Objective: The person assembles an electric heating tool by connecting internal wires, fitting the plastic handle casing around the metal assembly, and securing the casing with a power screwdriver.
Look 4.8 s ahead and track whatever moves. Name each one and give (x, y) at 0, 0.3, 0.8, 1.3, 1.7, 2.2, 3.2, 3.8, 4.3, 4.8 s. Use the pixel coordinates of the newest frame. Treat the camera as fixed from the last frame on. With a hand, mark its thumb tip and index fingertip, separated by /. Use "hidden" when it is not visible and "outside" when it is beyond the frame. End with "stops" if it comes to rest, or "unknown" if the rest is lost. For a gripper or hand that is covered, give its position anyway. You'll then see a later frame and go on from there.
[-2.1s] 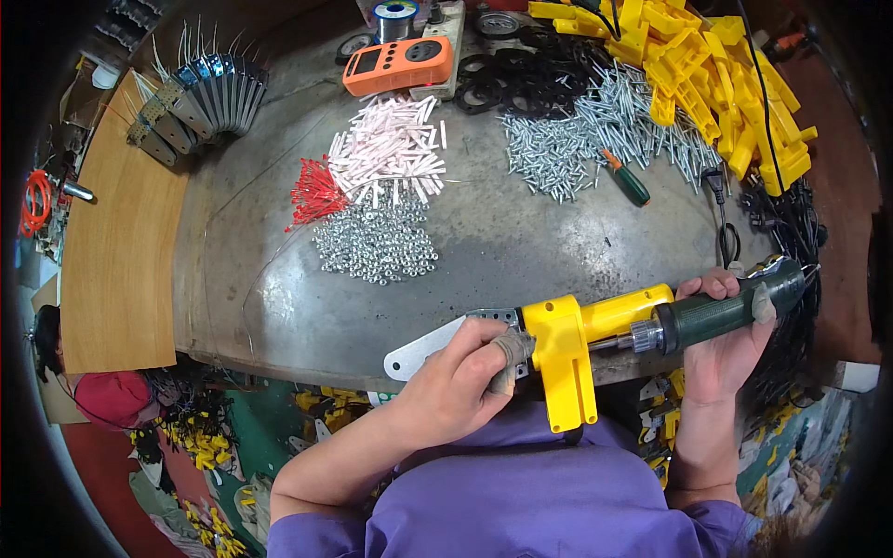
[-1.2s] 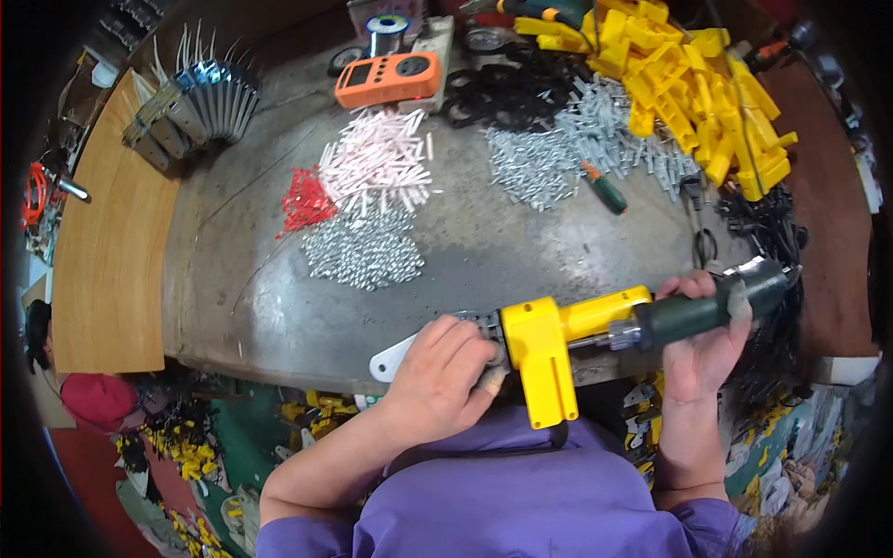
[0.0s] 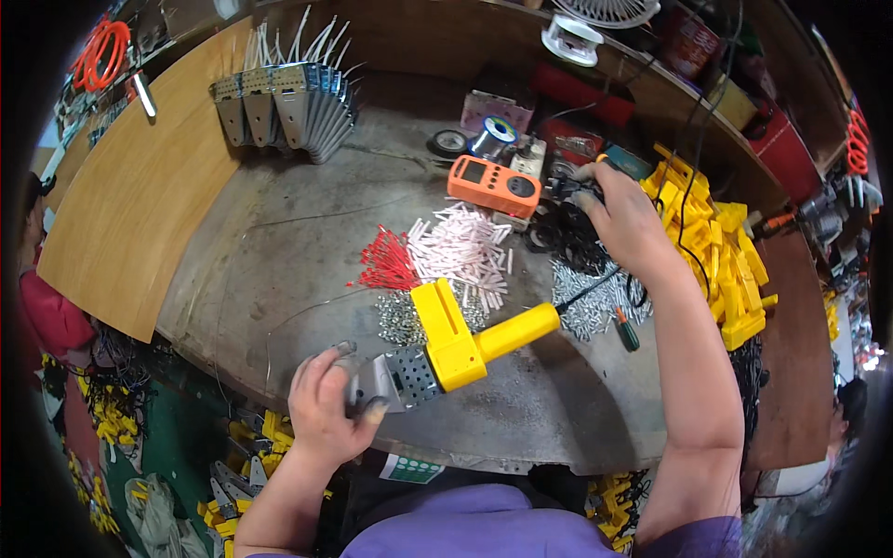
assembled yellow heating tool: (446, 360) (439, 345) (435, 348) (435, 348) (435, 348) (435, 348) (435, 348) (436, 343) (442, 337) (295, 516)
black power cord with plug: (631, 286) (571, 250) (563, 238) (584, 211) (584, 211) (584, 211) (584, 211) (584, 211) (557, 237) (408, 489)
left hand: (382, 396)/(351, 362) (331, 387)/(313, 352) (333, 379)/(308, 347) (400, 485)/(365, 448) (396, 482)/(364, 453) (397, 481)/(367, 460) (397, 461)/(392, 448) (411, 408)/(384, 365) (420, 396)/(399, 348) (419, 536)/(361, 458)
right hand: (584, 198)/(586, 185) (539, 168)/(538, 157) (530, 182)/(528, 153) (434, 491)/(413, 471) (421, 488)/(393, 466) (420, 489)/(391, 464) (492, 289)/(478, 252) (471, 304)/(455, 272) (565, 189)/(562, 182) (400, 404)/(383, 295)

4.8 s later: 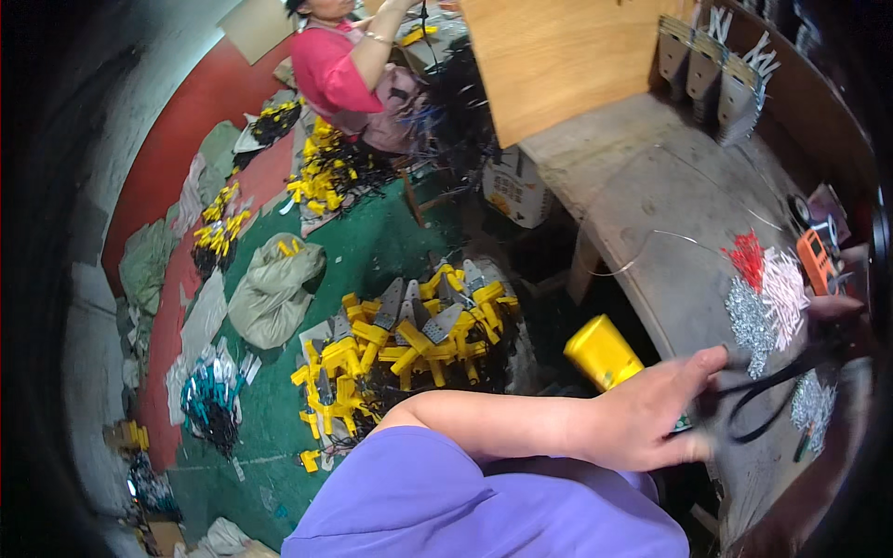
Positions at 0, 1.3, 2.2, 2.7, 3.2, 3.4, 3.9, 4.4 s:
green dot sticker sheet: (661, 414) (661, 414) (661, 414) (661, 414) (641, 426) (646, 420) (639, 417) (639, 417)
strand of solder wire: (653, 234) (653, 234) (616, 332) (715, 201) (695, 227) stops
left hand: (703, 452)/(717, 366) (561, 356)/(578, 329) (587, 338)/(599, 316) (723, 195)/(733, 171) (643, 409)/(637, 416) (655, 394)/(652, 406) (746, 142)/(737, 115) (718, 27)/(731, 18)
right hand: (833, 329)/(828, 277) (640, 495)/(646, 462) (769, 482)/(763, 476) (833, 362)/(850, 344) (703, 463)/(723, 441) (686, 462)/(705, 439) (697, 473)/(717, 458) (714, 469)/(727, 456)

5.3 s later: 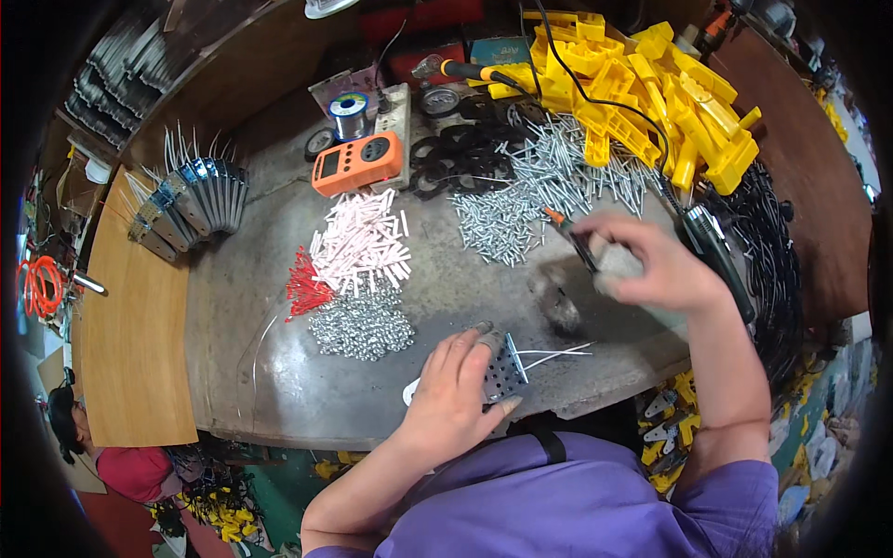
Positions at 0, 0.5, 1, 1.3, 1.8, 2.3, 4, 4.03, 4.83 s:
metal heating plate with wires: (491, 371) (496, 382) (491, 381) (485, 383) (475, 379) (498, 396) hidden hidden (489, 391)
black gasket ring: (586, 255) (555, 371) (539, 366) (500, 380) (493, 376) hidden hidden hidden (517, 387)
yellow handle casing half: hidden hidden hidden hidden hidden (536, 271) (504, 393) (497, 386) (471, 354)
left hand: (509, 405)/(490, 343) (509, 407)/(497, 340) (517, 407)/(514, 348) (512, 406)/(502, 350) (503, 402)/(484, 345) (515, 434)/(468, 304) (478, 391)/(471, 351) (465, 385)/(467, 348) (424, 368)/(464, 357)
right hand: (600, 288)/(600, 262) (550, 400)/(548, 355) (552, 370)/(549, 334) (539, 403)/(528, 358) (662, 212)/(669, 185) (590, 350)/(582, 324) (517, 368)/(487, 302) (523, 345)/(497, 279) (616, 232)/(597, 206)

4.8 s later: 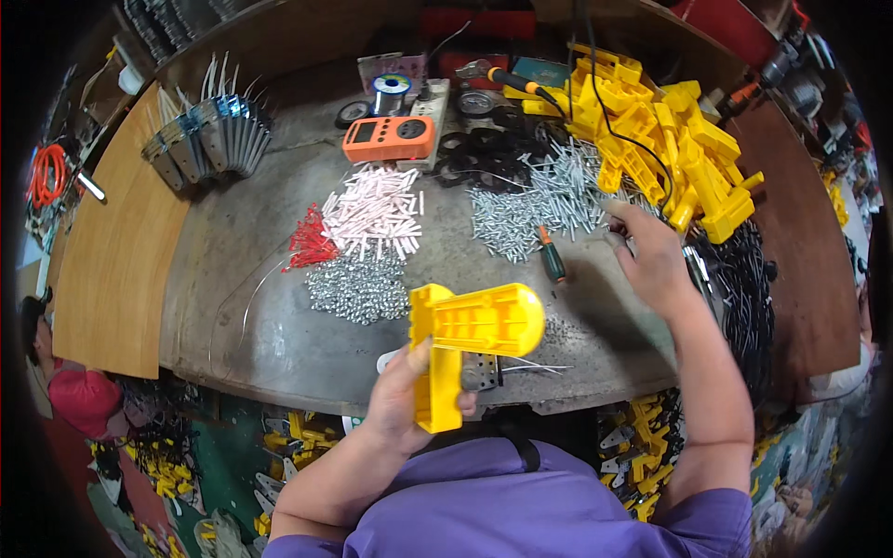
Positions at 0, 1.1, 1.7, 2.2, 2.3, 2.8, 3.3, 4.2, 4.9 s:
dark green power screwdriver: (700, 282) (700, 282) (700, 282) (694, 283) (695, 290) (685, 310) (662, 311) (656, 313) (656, 316)
metal heating plate with wires: (472, 371) (461, 360) (470, 368) (463, 389) (465, 391) (463, 388) (468, 388) (456, 381) (459, 389)
yellow handle casing half: (460, 332) (547, 352) (536, 341) (529, 356) (530, 355) (520, 355) (529, 354) (521, 353) (520, 355)
left hand: (415, 336)/(452, 336) (515, 387)/(496, 303) (505, 398)/(502, 316) (496, 411)/(493, 339) (496, 414)/(493, 344) (494, 409)/(485, 342) (501, 409)/(496, 341) (443, 350)/(442, 324) (466, 376)/(475, 339)
right hand: (611, 249)/(599, 222) (595, 381)/(572, 335) (585, 374)/(562, 338) (680, 308)/(701, 270) (694, 320)/(716, 286) (722, 303)/(698, 279) (702, 293)/(679, 283) (700, 293)/(669, 288) (696, 295)/(669, 289)

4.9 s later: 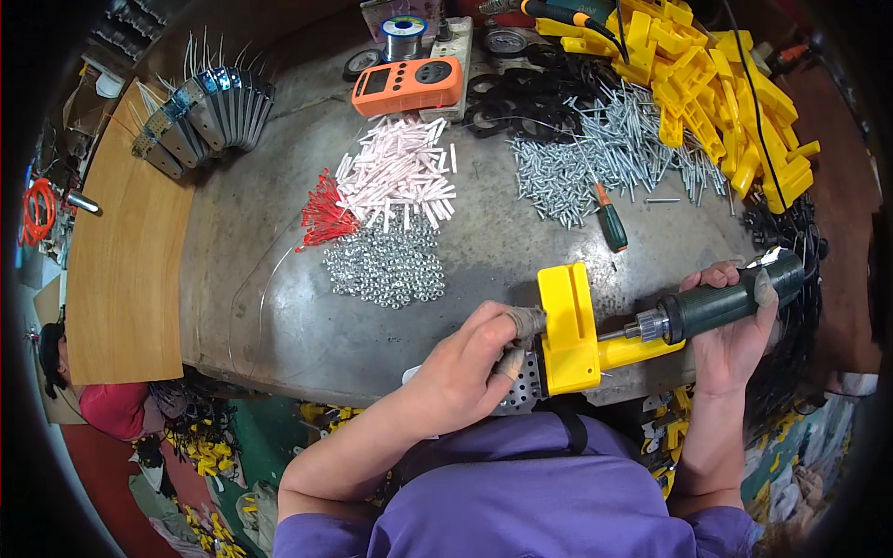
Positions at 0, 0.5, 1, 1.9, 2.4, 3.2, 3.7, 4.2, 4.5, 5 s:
dark green power screwdriver: (726, 300) (725, 302) (732, 302) (760, 343) (756, 368) (744, 385) (812, 428) (829, 287) (785, 288) (785, 288)
metal heating plate with wires: (509, 379) (508, 381) (507, 383) (488, 367) (503, 365) (502, 362) (500, 354) (449, 342) (455, 352) (451, 350)
black gasket ring: (541, 368) (542, 366) (540, 366) (543, 359) (537, 360) (533, 360) (523, 358) hidden hidden hidden
yellow handle casing half: (580, 340) (582, 340) (579, 341) (583, 335) (578, 334) (574, 335) (566, 330) (548, 333) (538, 348) (535, 350)
black power cord with plug: hidden hidden hidden hidden hidden hidden hidden hidden (813, 258) (862, 278)
left hand: (517, 362)/(530, 324) (514, 359)/(518, 334) (515, 360)/(513, 339) (446, 305)/(446, 272) (509, 387)/(509, 362) (512, 387)/(514, 375) (511, 384)/(507, 376) (440, 371)/(430, 334) (473, 396)/(443, 328) (471, 397)/(428, 312)
right hand: (768, 282)/(740, 269) (766, 279)/(740, 271) (776, 284)/(747, 256) (796, 293)/(773, 265) (778, 317)/(753, 298) (776, 325)/(754, 296) (767, 318)/(743, 301) (739, 256)/(757, 238) (810, 251)/(817, 255) (871, 267)/(862, 247)

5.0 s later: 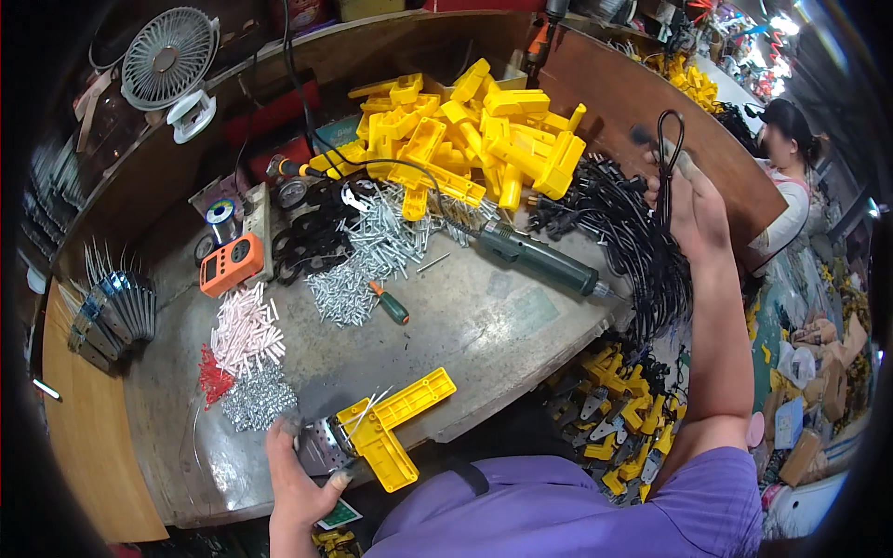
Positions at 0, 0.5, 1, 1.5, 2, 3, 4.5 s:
metal heating plate with wires: (321, 446) (301, 458) stops
yellow handle casing half: (384, 424) (355, 433) stops
black power cord with plug: (667, 174) (486, 256) (480, 311) (483, 304) (477, 307) (467, 318) (463, 318)
white insulating sleeve: hidden hidden hidden (303, 395) (351, 419) (348, 436) hidden
left hand: (357, 477)/(296, 427) (460, 479)/(441, 434) (291, 345)/(275, 319) (318, 393)/(289, 373) (361, 421)/(338, 392) (369, 444)/(324, 415) (371, 451)/(340, 444)
right hand: (671, 156)/(650, 150) (488, 269)/(478, 233) (431, 461)/(425, 454) (416, 421)/(421, 415) (409, 426)/(415, 421) (404, 434)/(407, 426) (407, 451)/(407, 437)

